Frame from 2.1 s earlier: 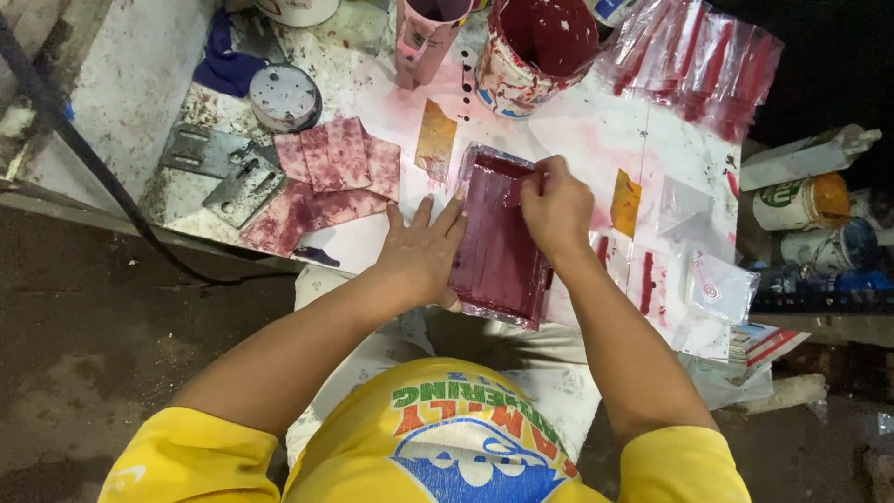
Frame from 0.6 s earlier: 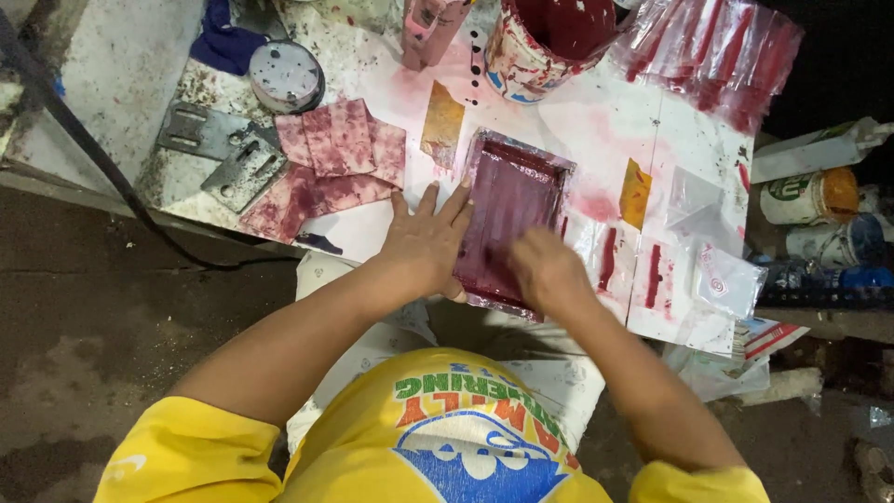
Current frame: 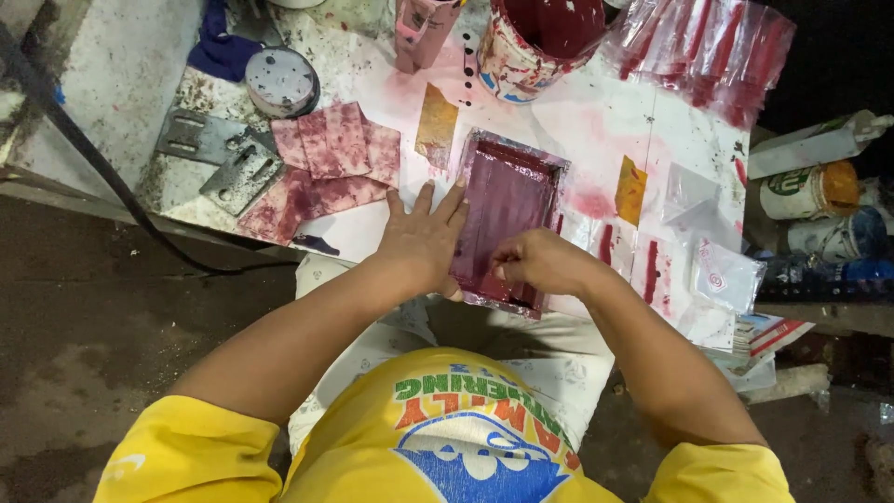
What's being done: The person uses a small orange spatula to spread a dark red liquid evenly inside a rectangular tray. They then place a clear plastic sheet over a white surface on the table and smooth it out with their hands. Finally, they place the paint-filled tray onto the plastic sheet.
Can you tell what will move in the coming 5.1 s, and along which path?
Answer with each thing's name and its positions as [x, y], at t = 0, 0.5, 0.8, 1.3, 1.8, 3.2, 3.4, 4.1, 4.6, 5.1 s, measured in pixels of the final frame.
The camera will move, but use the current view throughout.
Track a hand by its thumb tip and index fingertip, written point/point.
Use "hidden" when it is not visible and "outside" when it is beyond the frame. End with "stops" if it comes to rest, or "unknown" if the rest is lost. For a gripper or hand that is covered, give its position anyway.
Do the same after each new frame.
small orange spatula: [506, 272] [524, 177] [525, 164] [522, 163] [526, 179] hidden hidden [534, 179] [522, 173] hidden
right hand: [500, 272]/[495, 270] [533, 176]/[542, 165] [526, 169]/[534, 157] [524, 174]/[530, 163] [536, 174]/[544, 163] [519, 234]/[512, 225] [499, 298]/[502, 303] [542, 171]/[551, 164] [517, 179]/[524, 170] [524, 160]/[528, 157]

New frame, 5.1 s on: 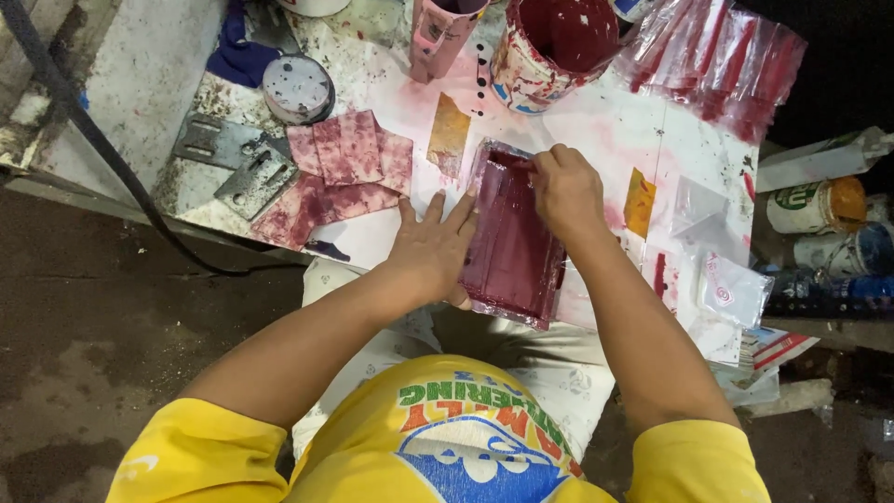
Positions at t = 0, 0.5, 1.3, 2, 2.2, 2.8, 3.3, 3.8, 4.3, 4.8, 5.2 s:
small orange spatula: hidden hidden [538, 193] hidden hidden hidden hidden [503, 299] [500, 309] stops
left hand: [464, 306]/[472, 218] [467, 307]/[474, 218] [463, 307]/[473, 219] [465, 307]/[474, 218] [466, 306]/[474, 219] [465, 305]/[473, 218] [464, 305]/[474, 218] [466, 305]/[477, 216] [483, 269]/[472, 213] [439, 255]/[424, 234] [460, 254]/[431, 256]
right hand: [535, 171]/[538, 167] [505, 307]/[513, 311] [546, 186]/[554, 177] [528, 187]/[535, 180] [528, 186]/[536, 176] [536, 171]/[538, 171] [505, 302]/[511, 308] [495, 318]/[498, 306] [573, 324]/[577, 311] [679, 323]/[686, 315] [680, 320]/[683, 312]

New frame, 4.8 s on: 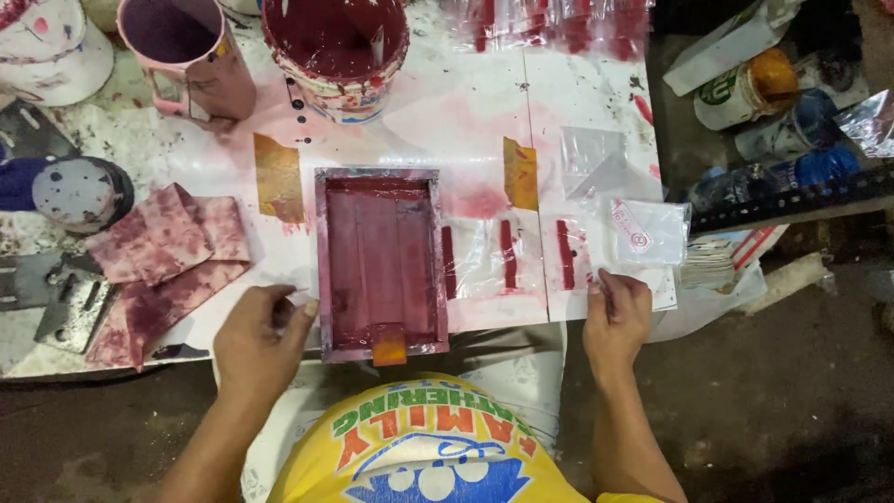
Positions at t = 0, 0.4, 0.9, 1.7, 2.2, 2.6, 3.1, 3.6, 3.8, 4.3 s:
red-stained pink rag: [165, 265] [165, 265] [165, 265] [165, 265] [165, 265] [152, 243] outside outside stops
left hand: [316, 308]/[291, 291] [335, 300]/[309, 311] [346, 300]/[317, 314] [338, 297]/[318, 313] [303, 281]/[287, 290] [172, 262]/[163, 251] [47, 247]/outside [332, 304]/[302, 310] [342, 308]/[316, 312] [338, 299]/[318, 307]

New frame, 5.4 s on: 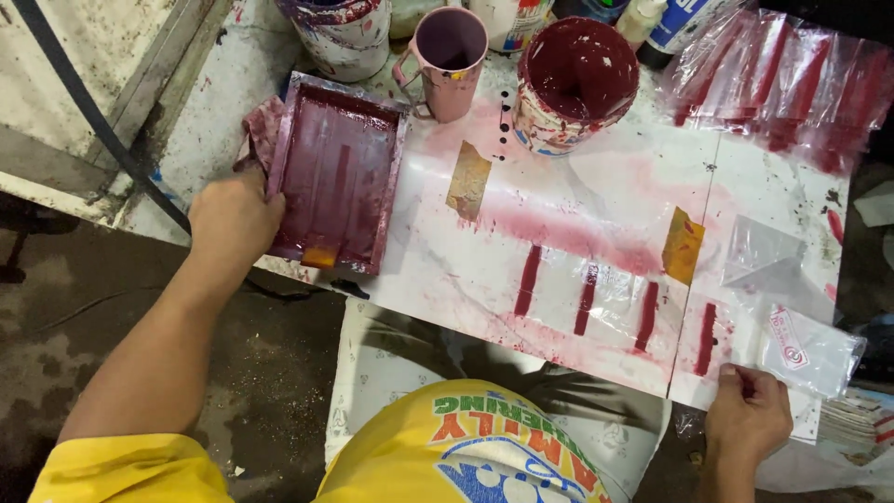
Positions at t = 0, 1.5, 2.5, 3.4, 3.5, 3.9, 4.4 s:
left hand: [279, 198]/[254, 206] [494, 146]/[449, 114] [496, 242]/[491, 219] [505, 282]/[493, 266] [500, 286]/[489, 273] [498, 288]/[488, 277] [487, 288]/[479, 278]

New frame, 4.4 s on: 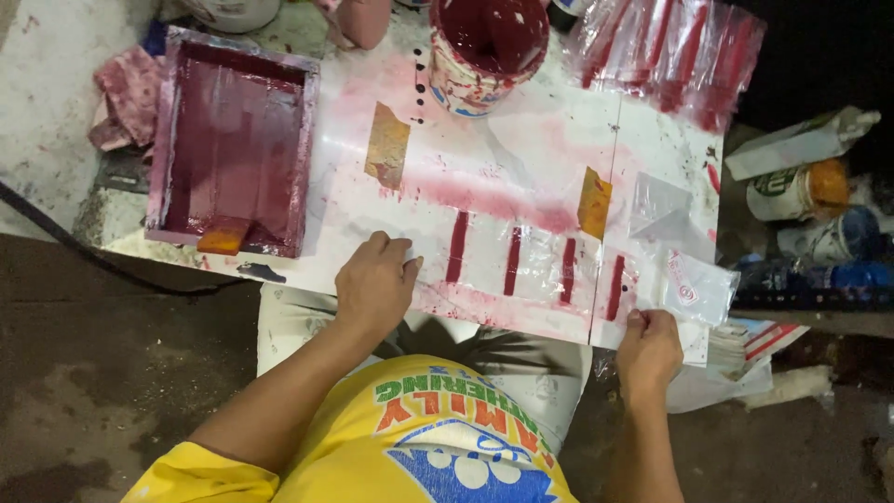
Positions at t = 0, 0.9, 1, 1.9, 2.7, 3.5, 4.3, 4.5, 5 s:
clear plastic sheet with red stripes: [539, 267] [537, 269] [538, 268] [626, 224] [720, 241] [683, 208] outside [708, 33] [702, 28]
left hand: [415, 258]/[406, 249] [440, 240]/[431, 235] [441, 239]/[431, 236] [461, 283]/[459, 277] [528, 270]/[543, 287] [542, 181]/[546, 193] outside [671, 18]/[655, 23] [644, 46]/[626, 14]
right hand: [640, 315]/[642, 321] [643, 319]/[640, 320] [648, 320]/[644, 321] [756, 218]/[778, 214] outside [818, 226]/[826, 213] [830, 67]/[838, 60] [773, 81]/[776, 73] [760, 103]/[760, 80]

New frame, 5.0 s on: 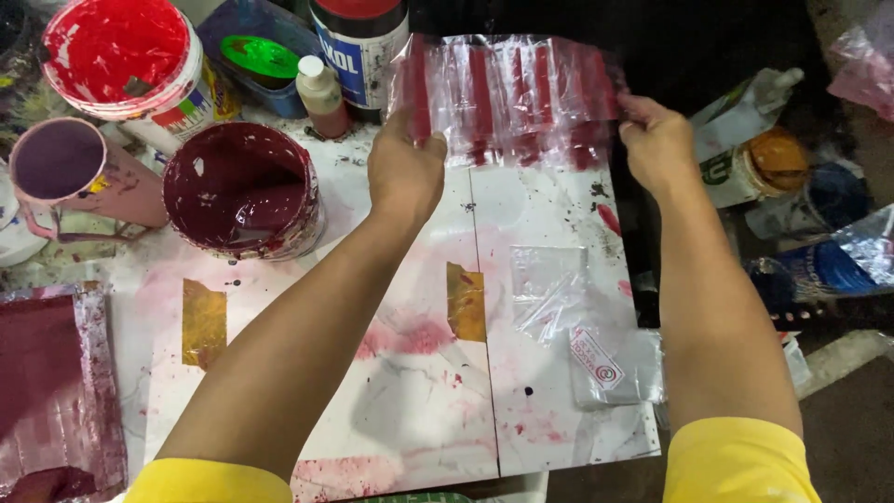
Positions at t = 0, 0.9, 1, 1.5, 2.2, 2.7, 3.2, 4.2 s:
clear plastic sheet with red stripes: [506, 87] [540, 199] stops
blank clear plastic sheet: [549, 288] [549, 288] [548, 277] [546, 291] [521, 298] stops
left hand: [434, 138]/[412, 104] [529, 322]/[536, 315] [527, 307]/[527, 307] [521, 279]/[522, 270] [550, 345]/[547, 348] [561, 364]/[547, 358] [571, 364]/[552, 361] [564, 343]/[562, 341]
right hand: [626, 124]/[618, 98] [635, 361]/[654, 331] [629, 364]/[648, 337] [586, 361]/[611, 338] [650, 429]/[684, 380] [646, 428]/[676, 380] [629, 408]/[648, 363] [621, 413]/[631, 363]

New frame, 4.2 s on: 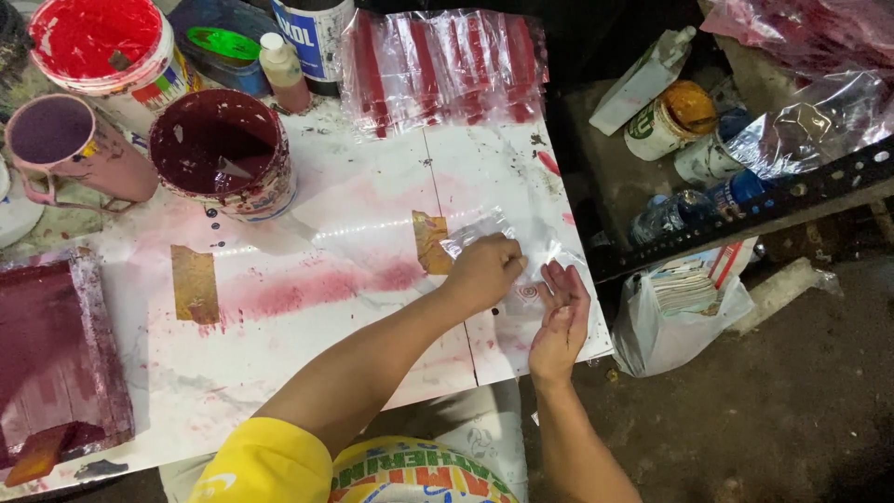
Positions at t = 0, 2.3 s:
blank clear plastic sheet: [479, 233] [467, 24]
left hand: [520, 264]/[519, 266] outside
right hand: [569, 306]/[575, 268] [542, 248]/[560, 216]

